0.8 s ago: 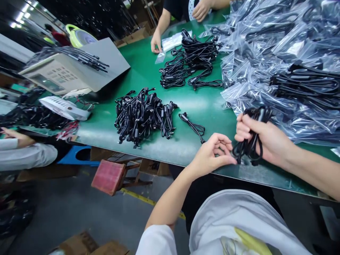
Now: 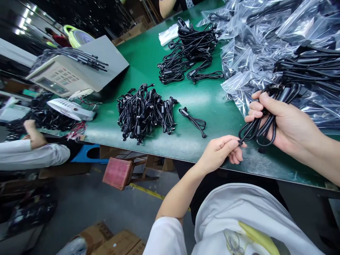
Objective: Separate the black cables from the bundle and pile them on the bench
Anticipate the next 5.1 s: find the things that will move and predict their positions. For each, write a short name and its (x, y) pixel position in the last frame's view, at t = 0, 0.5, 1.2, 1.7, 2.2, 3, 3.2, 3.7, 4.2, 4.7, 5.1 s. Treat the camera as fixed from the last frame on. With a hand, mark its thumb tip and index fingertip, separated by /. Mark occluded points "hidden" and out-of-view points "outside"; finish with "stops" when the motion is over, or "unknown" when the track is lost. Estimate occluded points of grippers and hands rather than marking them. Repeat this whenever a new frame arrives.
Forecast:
bunch of coiled black cables: (271, 113) (265, 117) (252, 133) (250, 140) (247, 144) (237, 139) (248, 128) (262, 113) (257, 113) (258, 123) (255, 131)
coiled black cable: (193, 121) (193, 121) (199, 124) (224, 131) (223, 131) (228, 139) (238, 126) (251, 114) (247, 114) hidden hidden
left hand: (242, 140)/(245, 147) (240, 139)/(244, 149) (202, 120)/(202, 119) (212, 119)/(207, 123) (213, 125)/(210, 128) (222, 129)/(215, 122) (238, 150)/(232, 142) (241, 148)/(231, 145) (241, 150)/(230, 145) (202, 126)/(203, 121) (175, 109)/(170, 105)
right hand: (256, 92)/(255, 97) (254, 97)/(253, 100) (229, 125)/(231, 129) (226, 145)/(234, 141) (227, 145)/(236, 144) (221, 139)/(229, 142) (232, 122)/(232, 125) (246, 111)/(244, 112) (243, 110)/(242, 113) (242, 118)/(242, 111) (236, 128)/(242, 130)

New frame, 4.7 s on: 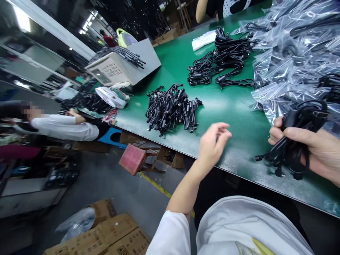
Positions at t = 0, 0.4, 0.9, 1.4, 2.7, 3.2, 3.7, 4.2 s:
bunch of coiled black cables: (295, 138) (290, 146) (288, 146) (288, 145) (279, 163) (280, 157) (282, 152) (279, 157)
coiled black cable: hidden (188, 108) (220, 119) (220, 117) (253, 150) (253, 143) (252, 139) (251, 145)
coiled black cable: hidden (193, 107) (228, 124) (231, 137) stops
left hand: (228, 130)/(228, 126) (199, 110)/(194, 106) (215, 111)/(219, 119) (223, 111)/(221, 103) (250, 136)/(237, 127) (242, 131)/(236, 118) (242, 132)/(232, 124) (240, 136)/(234, 130)
right hand: (279, 130)/(275, 123) (268, 139)/(273, 142) (264, 139)/(266, 137) (263, 139)/(262, 136) (257, 157)/(263, 158) (255, 151)/(262, 153) (258, 157)/(266, 157) (255, 161)/(258, 157)

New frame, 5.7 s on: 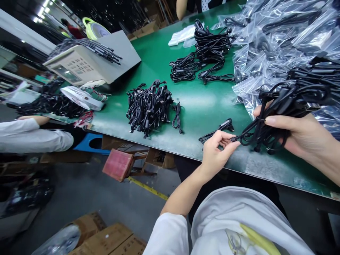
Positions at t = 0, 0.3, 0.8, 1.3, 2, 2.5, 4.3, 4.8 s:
bunch of coiled black cables: (282, 113) (274, 117) (273, 118) (269, 124) (256, 143) (252, 157) (249, 140) (251, 140)
coiled black cable: (217, 132) (217, 132) (217, 132) (218, 124) (236, 138) (237, 147) (230, 136) (232, 139)
left hand: (240, 142)/(233, 140) (239, 144)/(232, 140) (239, 146)/(233, 141) (225, 128)/(223, 125) (230, 127)/(227, 123) (234, 141)/(228, 129) (218, 140)/(219, 122) (222, 139)/(224, 124)
right hand: (259, 118)/(258, 110) (256, 118)/(253, 110) (258, 119)/(254, 111) (251, 125)/(250, 118) (238, 146)/(238, 141) (239, 157)/(242, 154) unknown

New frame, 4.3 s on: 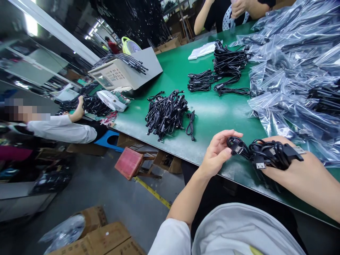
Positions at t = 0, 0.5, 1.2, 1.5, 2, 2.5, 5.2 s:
bunch of coiled black cables: (266, 157) (267, 157) (284, 148) (283, 148) (280, 150) (281, 148) hidden
coiled black cable: (244, 151) (246, 153) (267, 136) (265, 136) (262, 138) (263, 136) hidden
pile of coiled black cables: (166, 115) (166, 115) (166, 115) (166, 115) (166, 115) (166, 115) (173, 115)
left hand: (232, 153)/(233, 135) (236, 153)/(239, 138) (277, 183)/(267, 179) (273, 172)/(269, 181) (272, 172)/(268, 182) (269, 171)/(266, 183) (161, 104)/(162, 105)

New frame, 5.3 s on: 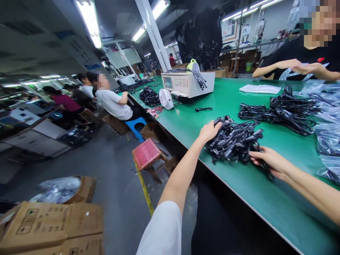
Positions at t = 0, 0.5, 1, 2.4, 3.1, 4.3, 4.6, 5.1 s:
coiled black cable: (262, 161) (315, 179) (336, 187) outside outside outside outside outside
pile of coiled black cables: (234, 140) (245, 148) stops
coiled black cable: (203, 109) (203, 109) (204, 109) (308, 194) stops
left hand: (219, 127)/(217, 125) (210, 112)/(207, 109) (207, 112)/(203, 109) outside outside outside outside outside
right hand: (247, 154)/(251, 152) (297, 171)/(300, 169) (306, 173)/(305, 178) outside outside outside outside outside

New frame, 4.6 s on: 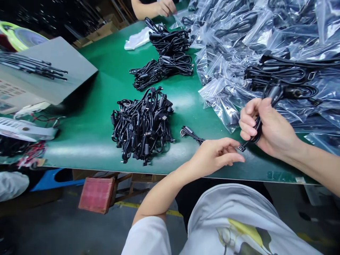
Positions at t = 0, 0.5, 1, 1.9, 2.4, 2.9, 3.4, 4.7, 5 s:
coiled black cable: (263, 117) (265, 116) (255, 123) (213, 124) (216, 123) (241, 139) (255, 141) (233, 148) (234, 148)
left hand: (249, 159)/(240, 153) (249, 157)/(238, 155) (252, 158)/(240, 162) (205, 112)/(208, 112) (218, 118)/(222, 120) (250, 136)/(244, 139) (253, 141)/(263, 153) (233, 143)/(241, 154) (231, 138)/(234, 157)
right hand: (258, 92)/(249, 113) (262, 95)/(248, 113) (251, 108)/(242, 120) (229, 140)/(231, 138) (233, 139)/(229, 137) (243, 141)/(233, 107) (254, 123)/(248, 116) (248, 126)/(233, 122) (227, 149)/(216, 136)

